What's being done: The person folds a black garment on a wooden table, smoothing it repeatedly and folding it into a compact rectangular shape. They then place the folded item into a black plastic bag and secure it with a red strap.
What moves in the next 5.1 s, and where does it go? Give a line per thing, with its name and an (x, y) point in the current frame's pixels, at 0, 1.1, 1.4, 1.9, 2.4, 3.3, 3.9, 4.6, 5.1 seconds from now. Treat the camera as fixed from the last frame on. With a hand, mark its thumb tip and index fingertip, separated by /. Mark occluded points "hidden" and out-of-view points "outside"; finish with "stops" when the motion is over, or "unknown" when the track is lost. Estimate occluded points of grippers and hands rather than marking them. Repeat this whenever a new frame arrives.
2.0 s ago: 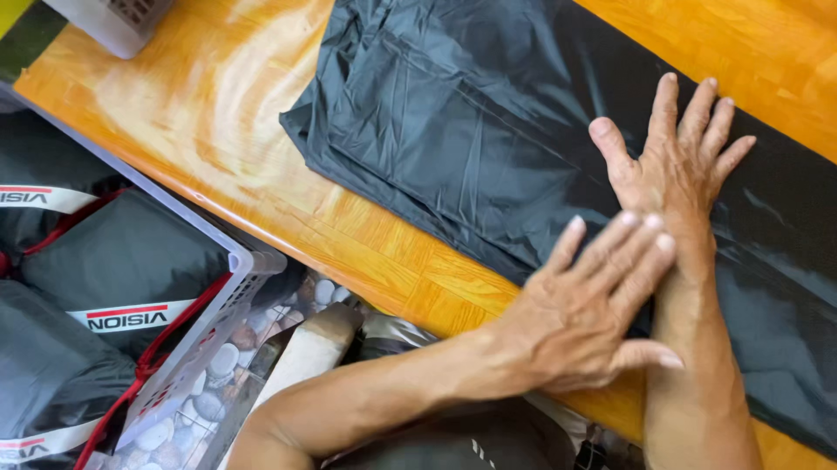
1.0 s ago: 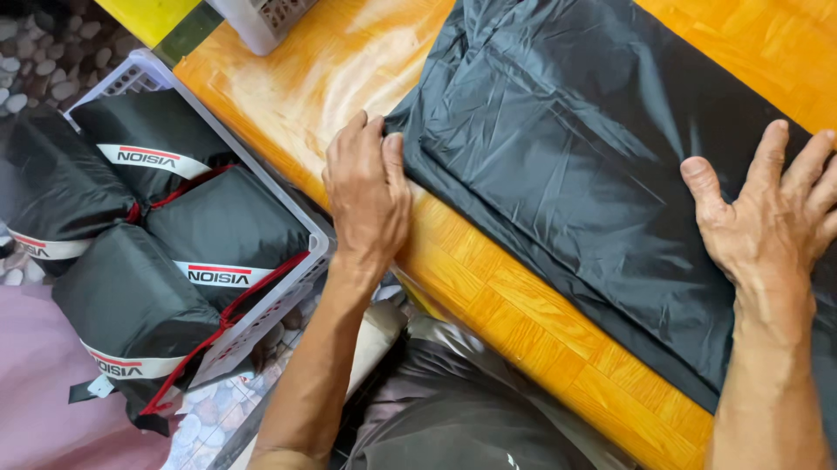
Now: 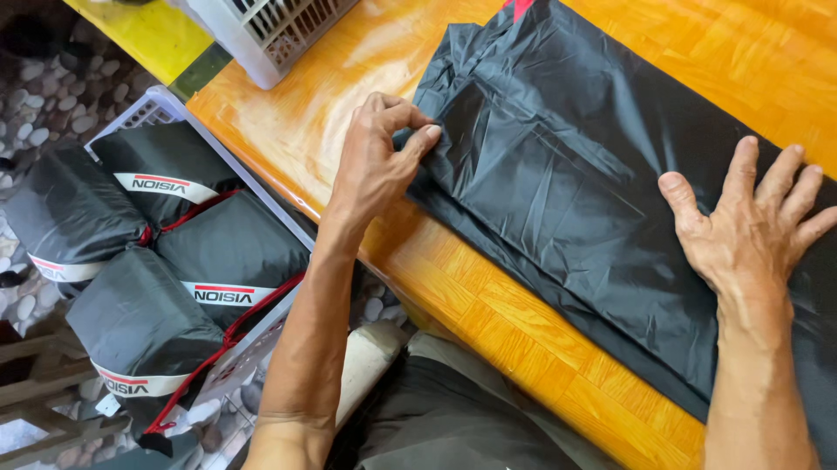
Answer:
black nylon garment with red trim: (687, 235) (696, 237) (697, 241) (691, 238) (681, 235) (680, 236) (680, 239) (690, 262) (690, 262)
left hand: (437, 132)/(433, 132) (426, 147)/(414, 128) (423, 153)/(421, 126) (427, 149)/(414, 132) (564, 241)/(554, 168) (410, 163)/(407, 161) (412, 160)/(388, 157) (492, 202)/(479, 140) (700, 143)/(682, 72)

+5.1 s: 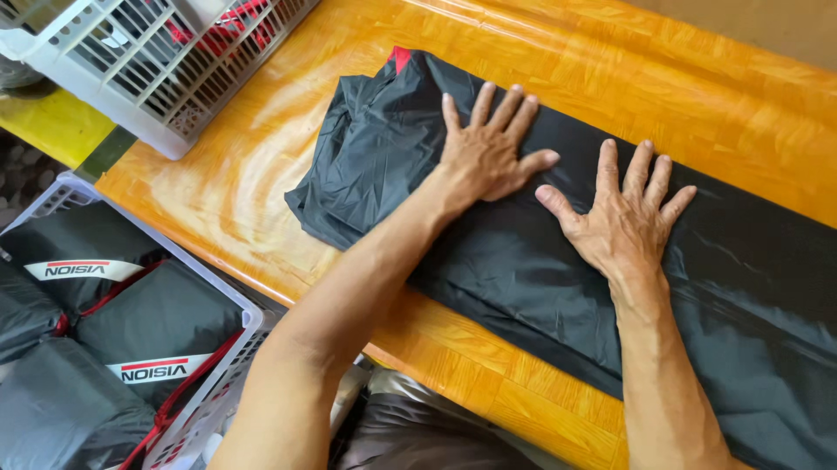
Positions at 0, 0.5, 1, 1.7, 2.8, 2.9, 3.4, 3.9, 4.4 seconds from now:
left hand: (558, 152)/(536, 96) (501, 118)/(477, 70) (480, 119)/(468, 73) (450, 98)/(422, 60) (422, 127)/(396, 91) (411, 132)/(390, 94) (411, 133)/(387, 91) (408, 182)/(407, 139) (367, 180)/(350, 132)
right hand: (542, 196)/(610, 143) (595, 171)/(619, 139) (442, 94)/(475, 67) (446, 106)/(462, 92) (411, 180)/(445, 120) (400, 177)/(443, 120) (381, 236)/(423, 163) (383, 245)/(421, 165) (376, 240)/(414, 165)

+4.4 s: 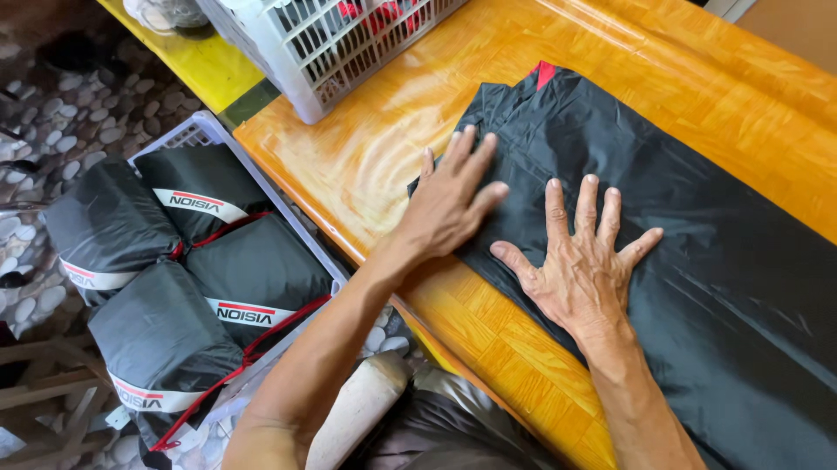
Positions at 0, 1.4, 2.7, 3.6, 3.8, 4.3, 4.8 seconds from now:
black nylon garment with red trim: (687, 307) (683, 305) (700, 321) stops
left hand: (504, 189)/(494, 136) (412, 183)/(413, 163) (571, 187)/(573, 147) (645, 252)/(654, 204) (647, 274)/(659, 201) (714, 312)/(737, 258) (715, 342)/(738, 268)
right hand: (496, 249)/(553, 184) (496, 251)/(553, 186) (496, 250)/(567, 188) (556, 301)/(648, 241) (606, 310)/(672, 260) (635, 339)/(729, 288) (726, 384)/(810, 345)

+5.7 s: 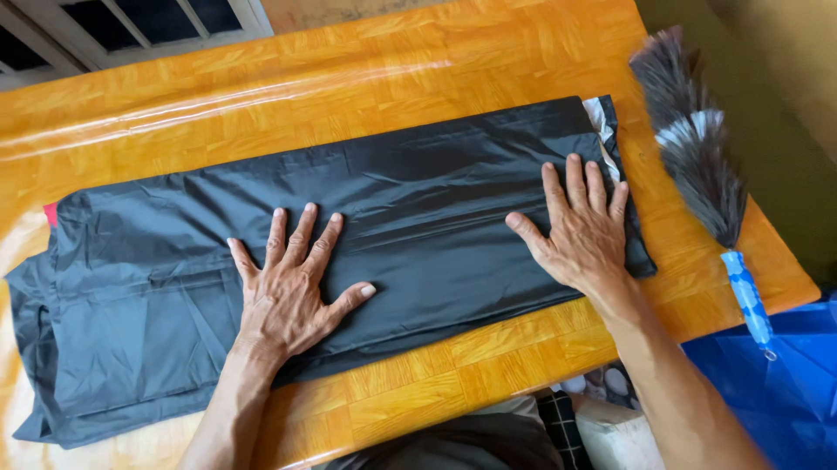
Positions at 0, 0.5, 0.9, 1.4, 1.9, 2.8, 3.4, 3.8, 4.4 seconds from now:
left hand: (370, 291)/(339, 217) (377, 301)/(337, 216) (376, 305)/(334, 217) (371, 302)/(335, 220) (377, 304)/(335, 216) (255, 205)/(175, 168) (221, 194)/(144, 178) (221, 186)/(129, 183) (267, 205)/(229, 171)
right hand: (513, 218)/(548, 165) (401, 292)/(423, 196) (507, 258)/(530, 195) (336, 297)/(336, 219) (442, 148)/(470, 107) (475, 148)/(515, 102) (490, 143)/(531, 97) (488, 133)/(537, 96) (489, 135)/(535, 97)

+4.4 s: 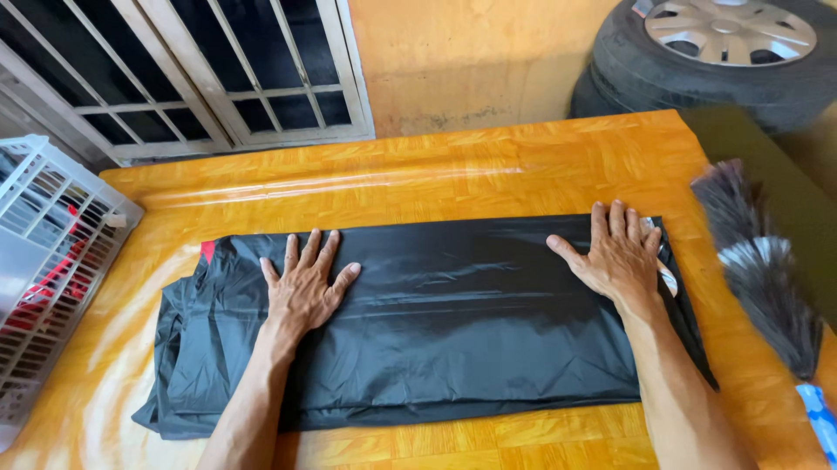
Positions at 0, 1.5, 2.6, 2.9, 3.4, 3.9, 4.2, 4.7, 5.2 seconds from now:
left hand: (360, 264)/(336, 234) (428, 326)/(392, 270) (460, 379)/(433, 312) (467, 377)/(440, 312) (470, 377)/(443, 311) (475, 377)/(445, 312) (467, 382)/(440, 313) (318, 317)/(286, 291) (276, 311)/(226, 305)
right hand: (552, 233)/(597, 206) (551, 233)/(596, 207) (557, 243)/(605, 209) (535, 265)/(575, 201) (523, 358)/(551, 295) (591, 358)/(618, 301) (480, 345)/(482, 283) (417, 329)/(405, 289) (404, 325)/(401, 290)

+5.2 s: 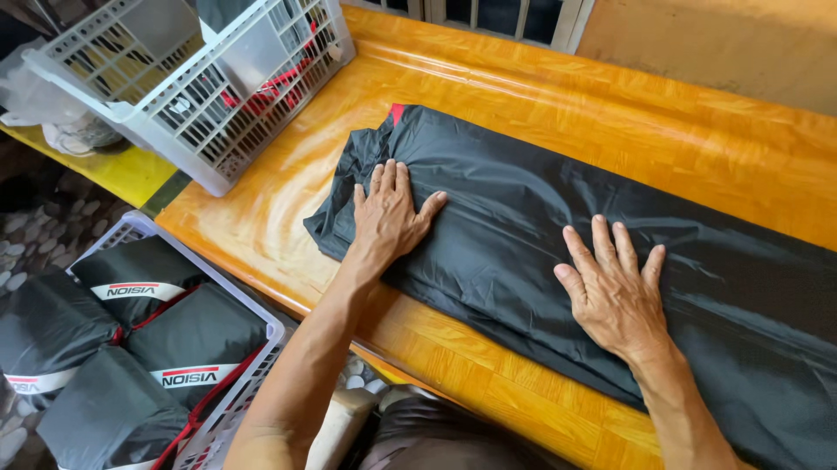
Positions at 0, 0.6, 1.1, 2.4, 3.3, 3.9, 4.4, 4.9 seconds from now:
black nylon garment with red trim: (562, 268) (562, 268) (562, 268) (569, 271) (577, 293) (567, 314) (563, 305) (552, 306)
left hand: (446, 192)/(402, 167) (471, 148)/(436, 121) (471, 157)/(460, 115) (621, 366)/(608, 293) (615, 360)/(598, 288) (606, 372)/(570, 344) (554, 361)/(538, 283) (453, 303)/(451, 251)
right hand: (557, 266)/(567, 232) (557, 267)/(568, 232) (558, 267)/(571, 232) (616, 199)/(653, 185) (606, 263)/(621, 241) (578, 343)/(570, 316) (572, 344)/(562, 311) (573, 349)/(550, 319)

